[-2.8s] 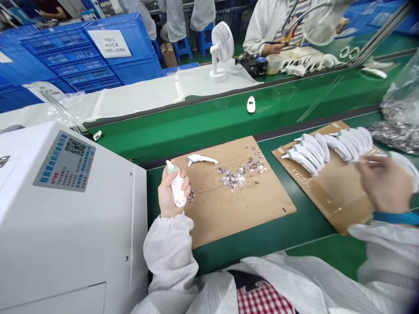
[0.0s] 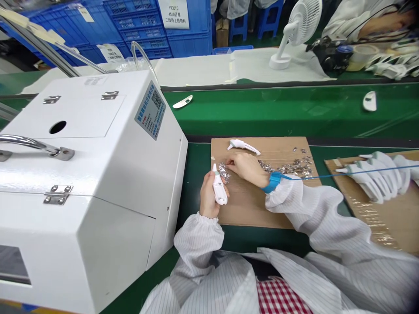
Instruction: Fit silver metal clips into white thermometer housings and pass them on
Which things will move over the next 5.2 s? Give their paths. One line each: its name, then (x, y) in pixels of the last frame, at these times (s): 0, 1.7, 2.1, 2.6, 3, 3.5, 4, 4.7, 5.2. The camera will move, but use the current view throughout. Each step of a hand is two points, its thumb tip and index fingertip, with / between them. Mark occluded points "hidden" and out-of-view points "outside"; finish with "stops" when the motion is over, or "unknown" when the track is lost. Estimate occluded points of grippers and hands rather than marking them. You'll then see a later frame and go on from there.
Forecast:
white thermometer housing: (219, 186) hidden (237, 187) (239, 186) (244, 191) (246, 191) (246, 191) (246, 191) (243, 186)
awl with cream handle: hidden (245, 173) (248, 171) (251, 174) (281, 177) (256, 176) (254, 178) (262, 174) (305, 180)
right hand: (231, 165)/(230, 166) (238, 178)/(229, 171) (236, 177)/(231, 172) (239, 178)/(234, 178) (288, 138)/(284, 156) (275, 134)/(277, 164) (269, 137)/(272, 167) (284, 131)/(282, 159) (299, 140)/(298, 162)

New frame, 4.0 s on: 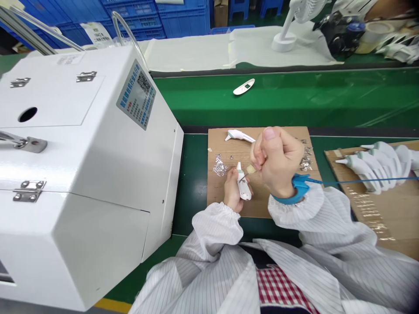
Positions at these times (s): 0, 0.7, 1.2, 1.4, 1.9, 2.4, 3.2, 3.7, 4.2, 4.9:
white thermometer housing: (243, 183) (243, 183) (240, 178) (271, 165) outside hidden hidden hidden hidden hidden
white thermometer housing: (240, 135) (240, 135) (240, 135) (240, 135) (240, 133) (267, 155) (236, 176) (253, 170) (251, 171) (232, 172)
awl with cream handle: (251, 170) (259, 166) (305, 172) (306, 201) hidden hidden hidden (287, 165) hidden hidden
left hand: (238, 168)/(239, 170) (238, 168)/(239, 170) (233, 161)/(234, 157) (258, 147)/(260, 137) (229, 131)/(234, 123) (266, 150)/(257, 152) (243, 153)/(243, 157) (249, 148)/(253, 144) (246, 149)/(249, 146) (223, 153)/(229, 150)
right hand: (268, 126)/(270, 158) (285, 118)/(281, 150) (301, 129)/(298, 153) (276, 166)/(281, 175) outside (277, 170)/(276, 158) (308, 141)/(305, 142) (264, 165)/(261, 169) (260, 173)/(250, 173) (238, 175)/(232, 172)

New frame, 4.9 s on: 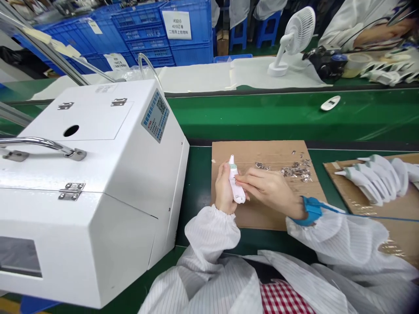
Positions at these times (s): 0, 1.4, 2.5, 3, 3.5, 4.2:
white thermometer housing: (236, 181) (232, 182) (246, 189) stops
awl with cream handle: hidden hidden (256, 174) (249, 180) (256, 177) (260, 176)
left hand: (227, 164)/(232, 161) (225, 165)/(233, 170) (238, 177)/(245, 178) unknown
right hand: (241, 184)/(235, 182) (230, 174)/(231, 179) (281, 132)/(275, 162) (260, 149)/(258, 175) (274, 138)/(270, 168) (282, 136)/(277, 168)

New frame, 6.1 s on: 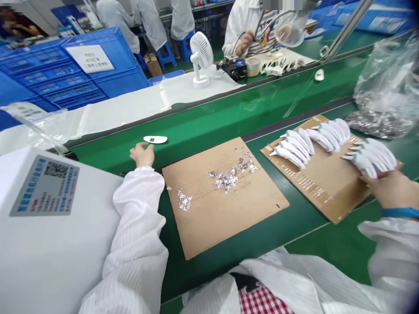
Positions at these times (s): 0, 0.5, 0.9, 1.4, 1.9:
left hand: (152, 147)/(149, 146) (192, 192)/(194, 189) (293, 234)/(290, 220) (288, 205)/(274, 209) (294, 269)/(293, 252)
right hand: (351, 173)/(370, 181) (277, 175)/(280, 167) (259, 157)/(257, 151) (268, 224)/(259, 211) (294, 242)/(290, 238)

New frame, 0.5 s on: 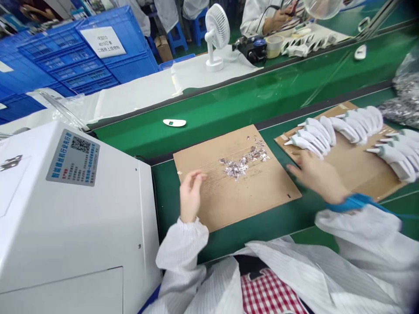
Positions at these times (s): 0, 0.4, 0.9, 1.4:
left hand: (202, 176)/(204, 174) (304, 220)/(302, 208) (304, 190)/(287, 195) (301, 255)/(301, 240)
right hand: (290, 165)/(294, 157) (274, 142)/(272, 137) (280, 208)/(271, 196) (300, 233)/(296, 229)

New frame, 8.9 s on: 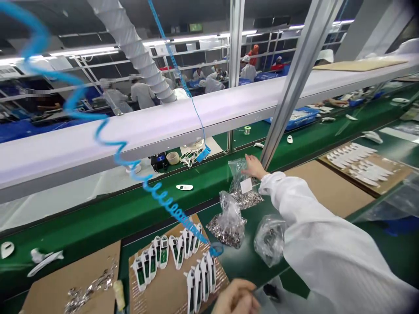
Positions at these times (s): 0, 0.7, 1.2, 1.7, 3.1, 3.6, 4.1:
clear plastic bag of metal clips: (245, 186) (262, 215) (256, 212) (251, 207) hidden hidden hidden
handful of silver metal clips: hidden hidden (241, 200) (253, 209) (173, 310) outside outside
left hand: (248, 292)/(253, 287) (280, 216)/(280, 209) (305, 235)/(305, 229) (244, 192)/(246, 192) (158, 296)/(174, 275) outside outside

